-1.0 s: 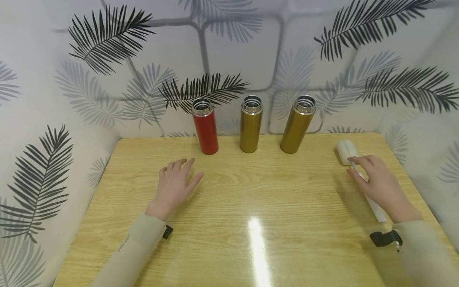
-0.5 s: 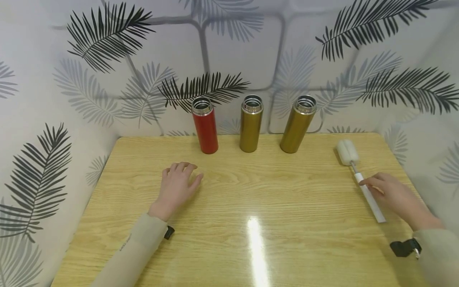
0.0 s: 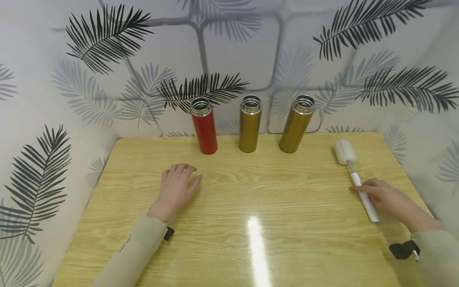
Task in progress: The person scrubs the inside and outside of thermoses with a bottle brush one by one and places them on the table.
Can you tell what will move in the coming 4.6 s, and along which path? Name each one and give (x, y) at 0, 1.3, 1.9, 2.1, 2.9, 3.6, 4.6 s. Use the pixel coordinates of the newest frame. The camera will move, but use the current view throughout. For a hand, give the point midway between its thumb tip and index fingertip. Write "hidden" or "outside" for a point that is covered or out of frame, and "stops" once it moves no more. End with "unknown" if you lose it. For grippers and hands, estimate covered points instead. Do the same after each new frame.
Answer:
red thermos: (205, 129) (205, 129) (205, 129) (205, 129) (205, 130) (225, 149) (252, 164)
white sponge bottle brush: (355, 176) (364, 161) (337, 156) (333, 153) (320, 151) (326, 153) (327, 154)
left hand: (202, 171) (199, 153) (201, 128) (204, 124) (208, 123) (227, 142) (255, 158)
right hand: (350, 188) (353, 161) (335, 154) (332, 148) (324, 142) (330, 141) (332, 142)

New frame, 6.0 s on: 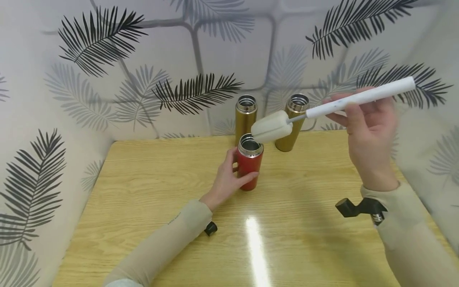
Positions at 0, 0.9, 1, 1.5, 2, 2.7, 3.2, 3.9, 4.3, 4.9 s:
red thermos: (249, 164) (249, 165) (249, 165) (249, 165) (250, 165) (234, 157) (234, 157) (236, 156) (238, 155) (249, 154)
white sponge bottle brush: (323, 109) (287, 108) (285, 108) (276, 110) (281, 114) (293, 117) (286, 125) (281, 129) (280, 130) (273, 137)
left hand: (250, 158) (250, 159) (250, 159) (251, 159) (251, 159) (240, 156) (239, 156) (241, 156) (243, 155) (253, 154)
right hand: (340, 102) (296, 97) (294, 96) (281, 98) (288, 101) (320, 99) (308, 108) (305, 114) (305, 115) (290, 121)

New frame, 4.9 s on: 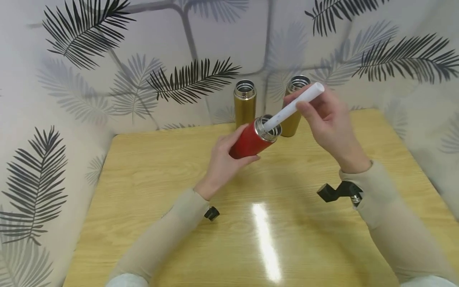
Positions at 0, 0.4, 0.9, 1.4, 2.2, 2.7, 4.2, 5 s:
red thermos: (250, 141) (250, 145) (247, 145) (245, 148) (247, 146) (240, 147) (241, 148) (234, 149)
white sponge bottle brush: (273, 123) (270, 129) (269, 130) (268, 131) (271, 133) (280, 124) (309, 110) (319, 105)
left hand: (253, 142) (255, 144) (252, 144) (250, 146) (252, 145) (246, 145) (246, 146) (240, 147)
right hand: (290, 105) (279, 120) (289, 112) (291, 112) (282, 124) (304, 107) (340, 88) (356, 83)

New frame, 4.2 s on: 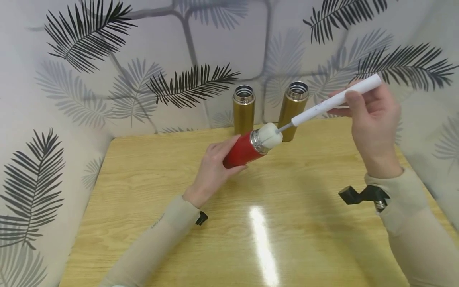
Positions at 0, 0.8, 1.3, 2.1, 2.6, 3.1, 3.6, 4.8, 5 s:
red thermos: (240, 152) (232, 153) (231, 152) (232, 153) (233, 153) (230, 149) (226, 143) (233, 154) (232, 153)
white sponge bottle brush: (307, 116) (317, 111) (328, 99) (306, 108) (309, 107) (308, 118) (309, 121) (307, 107) (310, 106)
left hand: (245, 151) (238, 151) (236, 152) (239, 150) (239, 152) (235, 147) (230, 143) (239, 152) (239, 151)
right hand: (338, 95) (353, 90) (368, 92) (339, 96) (337, 98) (335, 106) (336, 108) (339, 96) (341, 97)

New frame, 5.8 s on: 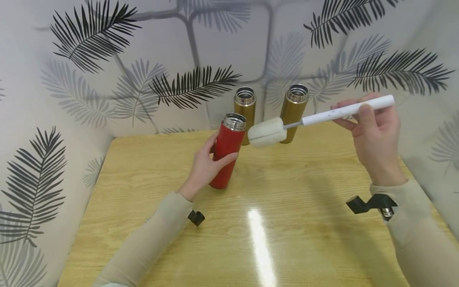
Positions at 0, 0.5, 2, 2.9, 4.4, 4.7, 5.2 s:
red thermos: (227, 151) (233, 153) (235, 149) (236, 148) (231, 149) (231, 148) (227, 143)
white sponge bottle brush: (317, 118) (312, 115) (289, 131) (283, 138) (283, 140) (284, 130) (276, 148)
right hand: (349, 107) (346, 106) (303, 137) (295, 146) (293, 144) (294, 138) (287, 152)

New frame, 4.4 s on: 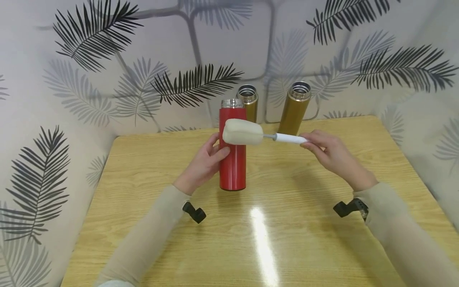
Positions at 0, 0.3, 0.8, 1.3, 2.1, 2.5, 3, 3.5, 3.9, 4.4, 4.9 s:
red thermos: (232, 147) (233, 146) (229, 141) (222, 134) (230, 151) (231, 152) (233, 150) (224, 139) (224, 139) (230, 150) (233, 152)
white sponge bottle brush: (285, 138) (286, 128) (278, 146) (277, 165) (284, 140) (286, 128) (284, 138) (280, 159) (281, 161) (286, 145) (288, 135)
left hand: (231, 140) (231, 139) (226, 139) (219, 133) (229, 144) (231, 144) (230, 143) (221, 136) (219, 136) (229, 145) (232, 147)
right hand: (296, 142) (296, 136) (289, 150) (289, 162) (295, 143) (298, 135) (294, 143) (291, 159) (292, 160) (296, 148) (297, 142)

